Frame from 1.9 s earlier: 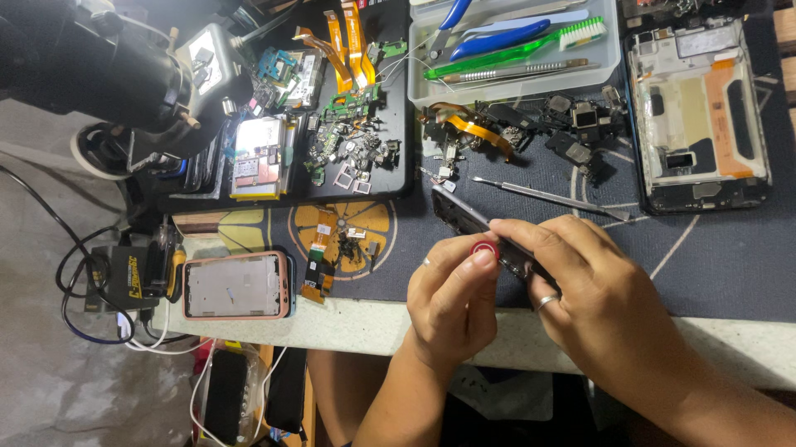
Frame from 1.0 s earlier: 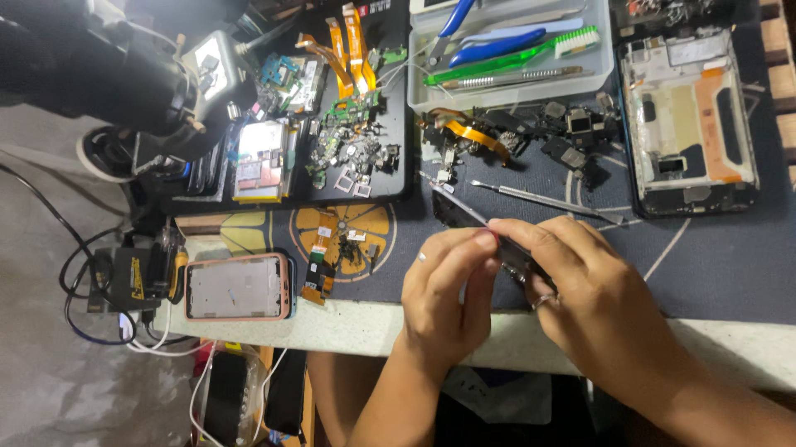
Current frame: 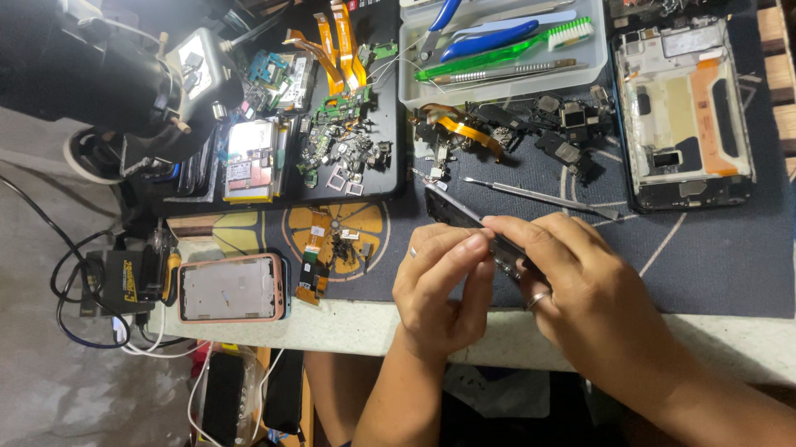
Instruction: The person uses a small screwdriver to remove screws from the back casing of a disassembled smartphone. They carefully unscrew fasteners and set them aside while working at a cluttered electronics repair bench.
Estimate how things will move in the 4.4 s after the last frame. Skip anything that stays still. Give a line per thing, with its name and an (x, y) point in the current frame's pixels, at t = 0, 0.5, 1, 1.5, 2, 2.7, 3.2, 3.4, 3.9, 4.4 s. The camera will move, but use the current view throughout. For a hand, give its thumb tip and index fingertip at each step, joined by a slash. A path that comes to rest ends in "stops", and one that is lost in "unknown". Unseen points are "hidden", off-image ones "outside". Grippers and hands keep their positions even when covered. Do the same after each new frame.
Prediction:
small screwdriver with red cap: (483, 246) (476, 253) (473, 255) (465, 253) (428, 252) (416, 233) (419, 232) (419, 234) (416, 236) (439, 234)
gray smartphone back casing: (488, 236) (484, 236) (484, 237) (484, 236) (488, 237) (503, 249) (494, 266) stops
left hand: (485, 253)/(472, 243) (500, 249)/(465, 239) (495, 254)/(458, 242) (478, 252)/(446, 241) (446, 249)/(393, 245) (412, 229)/(361, 205) (409, 226)/(359, 203) (408, 227)/(359, 204) (412, 229)/(359, 207) (452, 226)/(392, 198)
right hand: (526, 277)/(491, 223) (526, 280)/(491, 225) (524, 279)/(491, 224) (520, 278)/(489, 223) (520, 274)/(490, 222) (502, 278)/(494, 240) (509, 270)/(505, 256) stops

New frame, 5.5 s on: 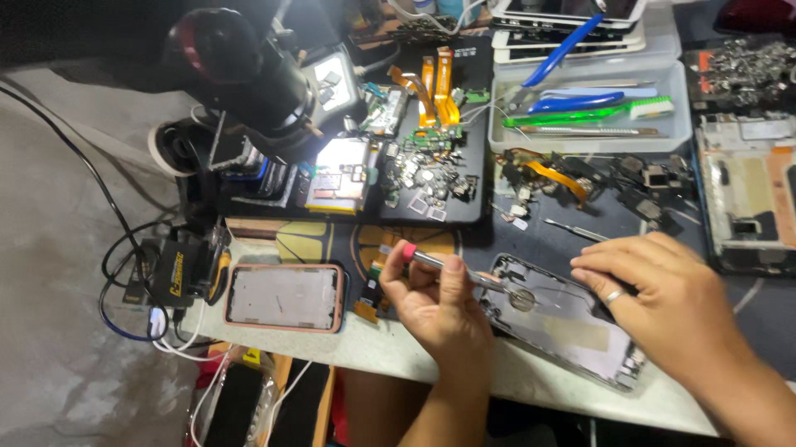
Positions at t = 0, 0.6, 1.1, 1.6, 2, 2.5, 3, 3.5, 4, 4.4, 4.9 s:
small screwdriver with red cap: (463, 273) (461, 282) (457, 288) (479, 274) (498, 278) (576, 298) (570, 298) (590, 313) (595, 313) (600, 314) (643, 316)
gray smartphone back casing: (560, 320) (560, 320) (560, 320) (573, 320) (604, 288) (597, 290) (584, 292) (582, 293) (578, 293) (577, 293) (577, 284)
left hand: (453, 261)/(405, 245) (449, 270)/(410, 246) (441, 273)/(404, 251) (474, 269)/(418, 240) (499, 274)/(446, 252) (587, 298)/(574, 294) (573, 297)/(556, 291) (594, 316)/(582, 299) (601, 316)/(598, 301) (604, 317)/(602, 306) (647, 328)/(667, 317)
right hand: (583, 279)/(582, 259) (520, 215)/(507, 197) (542, 235)/(533, 213) (597, 389)/(595, 303) (622, 355)/(642, 266) (635, 355)/(633, 278) (645, 352)/(625, 280) (636, 351)/(618, 279) (634, 351)/(612, 280) (633, 350)/(613, 279) (653, 354)/(618, 280)

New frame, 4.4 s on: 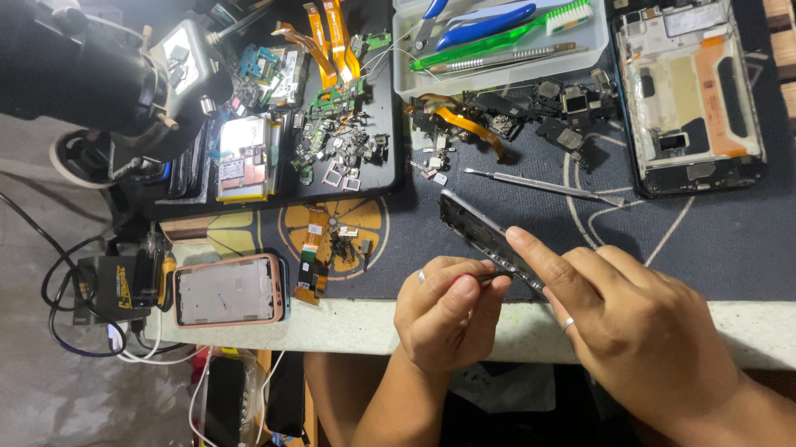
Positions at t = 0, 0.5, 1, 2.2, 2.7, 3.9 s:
small screwdriver with red cap: (485, 277) (526, 273) (534, 274) (483, 257) (492, 269) (486, 262)
gray smartphone back casing: (500, 246) (498, 236) (500, 237) (475, 235) stops
left hand: (502, 275)/(471, 273) (537, 283)/(542, 274) (543, 284)/(550, 272) (489, 265)/(479, 262) (497, 262)/(478, 263) (501, 256)/(478, 259)
right hand: (551, 299)/(517, 230) (572, 300)/(520, 231) (573, 308)/(529, 227) (528, 270)/(487, 211) (527, 274)/(486, 214) (525, 280)/(485, 209)

